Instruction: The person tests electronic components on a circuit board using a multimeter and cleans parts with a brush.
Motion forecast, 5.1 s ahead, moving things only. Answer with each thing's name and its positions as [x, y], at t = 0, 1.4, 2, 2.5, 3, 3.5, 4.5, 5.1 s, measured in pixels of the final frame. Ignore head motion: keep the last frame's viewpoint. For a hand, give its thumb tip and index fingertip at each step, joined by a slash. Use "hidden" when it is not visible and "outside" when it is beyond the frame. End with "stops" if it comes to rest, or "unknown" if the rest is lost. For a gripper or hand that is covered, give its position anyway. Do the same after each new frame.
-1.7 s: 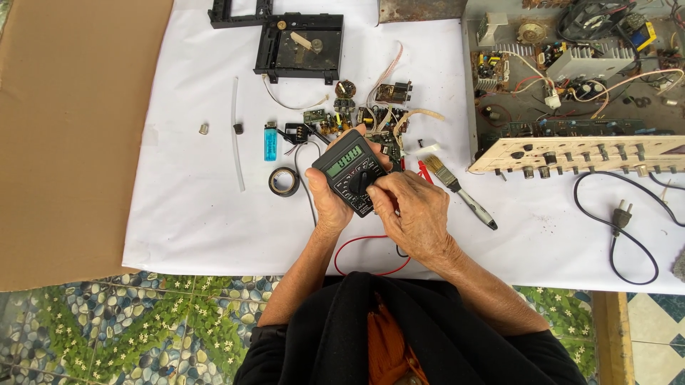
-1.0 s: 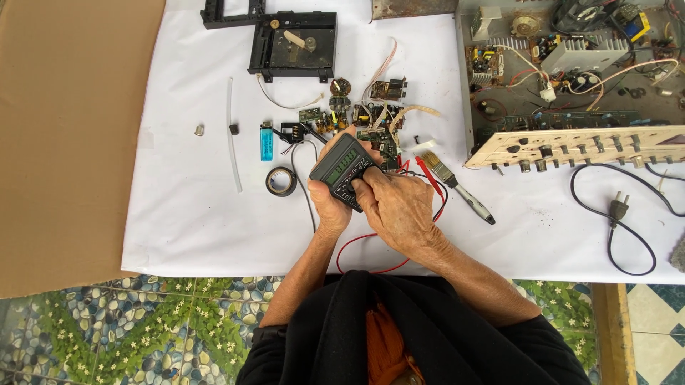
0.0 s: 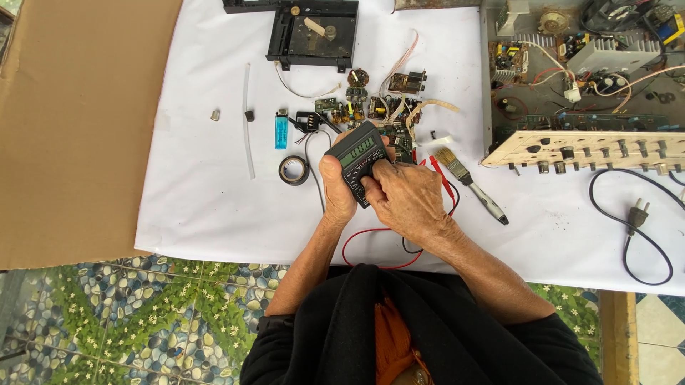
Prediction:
black digital multimeter with test leads: [361, 164] [358, 164] [374, 145] [375, 155] [367, 138] [349, 138] [357, 159] [352, 159]
left hand: [325, 161]/[380, 136] [309, 148]/[370, 121] [360, 152]/[356, 124] [357, 167]/[358, 138] [336, 127]/[377, 117] [315, 123]/[362, 114] [323, 165]/[375, 129] [308, 173]/[372, 121]
right hand: [363, 177]/[383, 186] [372, 177]/[382, 150] [390, 155]/[393, 142] [388, 165]/[393, 152] [389, 135]/[390, 123] [408, 141]/[402, 122] [376, 174]/[389, 171] [362, 174]/[382, 176]

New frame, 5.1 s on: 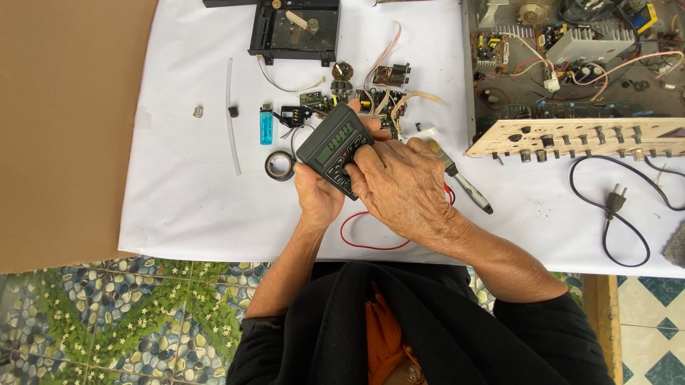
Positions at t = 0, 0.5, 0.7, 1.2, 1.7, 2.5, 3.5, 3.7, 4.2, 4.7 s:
left hand: [295, 165]/[358, 111] [285, 161]/[359, 112] [292, 159]/[364, 115] [282, 156]/[361, 111] [296, 151]/[369, 116] [298, 151]/[371, 115] [304, 142]/[362, 115] [301, 149]/[354, 128] [304, 143]/[361, 136] [308, 140]/[363, 126]
right hand: [349, 165]/[370, 167] [346, 171]/[366, 168] [349, 171]/[361, 167] [352, 170]/[367, 168] [362, 171]/[364, 165] [373, 165]/[374, 168] [361, 166]/[361, 156] [361, 164]/[362, 156] [372, 172]/[362, 155] [374, 163]/[369, 155]

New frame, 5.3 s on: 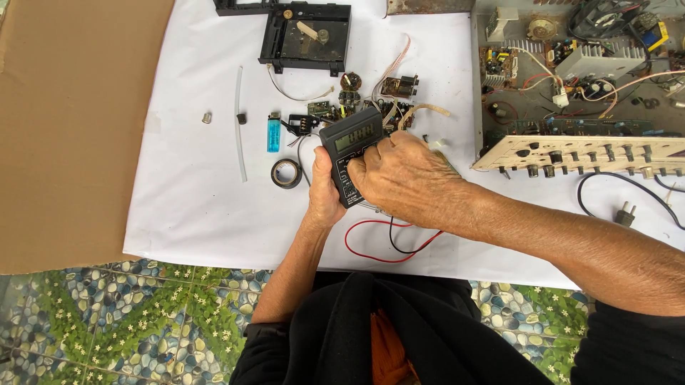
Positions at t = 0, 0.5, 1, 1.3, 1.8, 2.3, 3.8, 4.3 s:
right hand: [377, 172]/[372, 167] [365, 169]/[376, 169] [366, 167]/[378, 171] [360, 165]/[363, 162] [360, 165]/[356, 163] [362, 170]/[360, 168] [374, 166]/[364, 165] [368, 164]/[359, 164]

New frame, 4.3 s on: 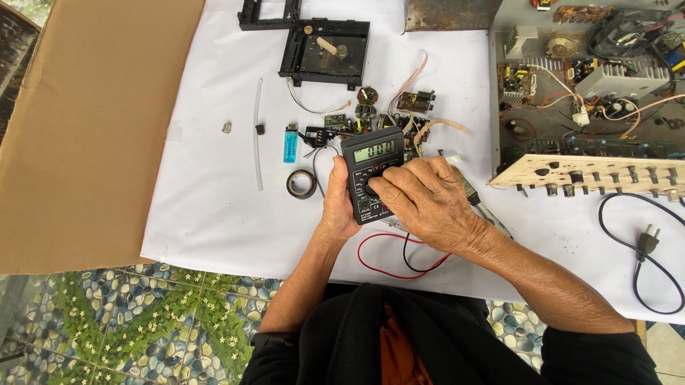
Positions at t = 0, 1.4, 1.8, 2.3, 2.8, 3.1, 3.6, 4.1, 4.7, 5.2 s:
black digital multimeter with test leads: [377, 175] [372, 183] [384, 183] [392, 185] [389, 185] [369, 175] [366, 173] [359, 172] [359, 175] [363, 175]
left hand: [338, 151]/[391, 141] [330, 167]/[386, 151] [345, 160]/[398, 152] [355, 152]/[410, 147] [349, 149]/[406, 149] [322, 153]/[398, 145] [321, 156]/[392, 139] [314, 180]/[380, 144] [326, 192]/[381, 154] [320, 180]/[368, 150]
right hand: [385, 181]/[376, 181] [379, 191]/[375, 191] [382, 196]/[383, 193] [387, 201]/[391, 194] [395, 201]/[390, 193] [429, 169]/[431, 159] [417, 178]/[421, 177] [370, 188]/[382, 178] stops

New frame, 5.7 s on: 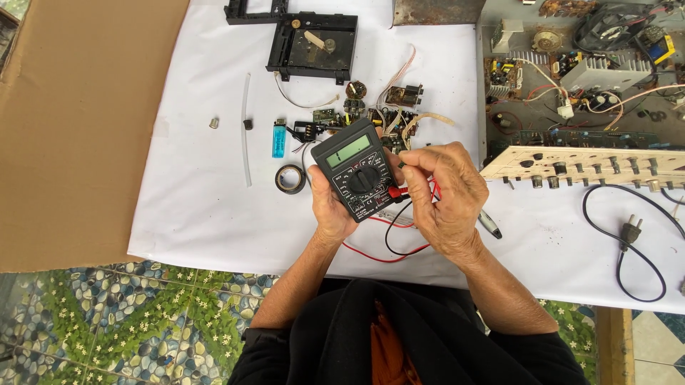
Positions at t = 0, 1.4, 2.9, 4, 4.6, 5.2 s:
black digital multimeter with test leads: [356, 170] [371, 178] [362, 179] [358, 178] [354, 178] [350, 174]
left hand: [313, 160]/[372, 131] [333, 157]/[385, 141] [326, 155]/[379, 141] [322, 157]/[376, 144] [314, 163]/[366, 146] [316, 161]/[357, 149]
right hand: [407, 162]/[401, 155] [372, 190]/[368, 188] [402, 180]/[396, 176] [387, 188]/[395, 162] [356, 221]/[375, 160] [349, 210]/[373, 158]

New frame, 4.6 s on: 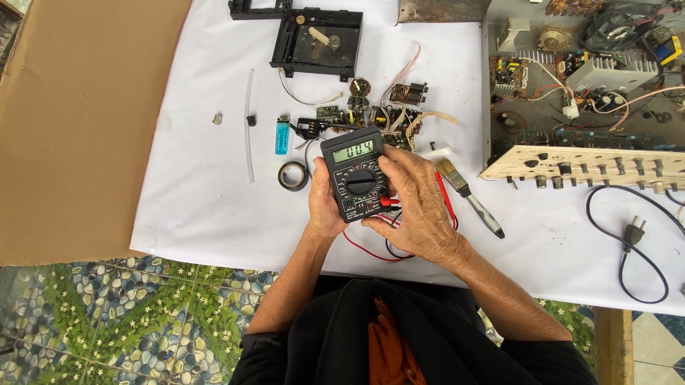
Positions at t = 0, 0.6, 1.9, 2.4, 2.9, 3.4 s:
black digital multimeter with test leads: [358, 174] [353, 169] [350, 164] [347, 163] [312, 163] [240, 161]
left hand: [317, 158]/[369, 142] [319, 157]/[360, 144] [354, 174]/[349, 154] [336, 172]/[342, 150] [301, 170]/[304, 147] [228, 167]/[230, 157]
right hand: [359, 217]/[379, 156] [352, 206]/[377, 154] [354, 198]/[371, 155] [355, 198]/[370, 153] [363, 198]/[368, 154] [377, 202]/[373, 190]

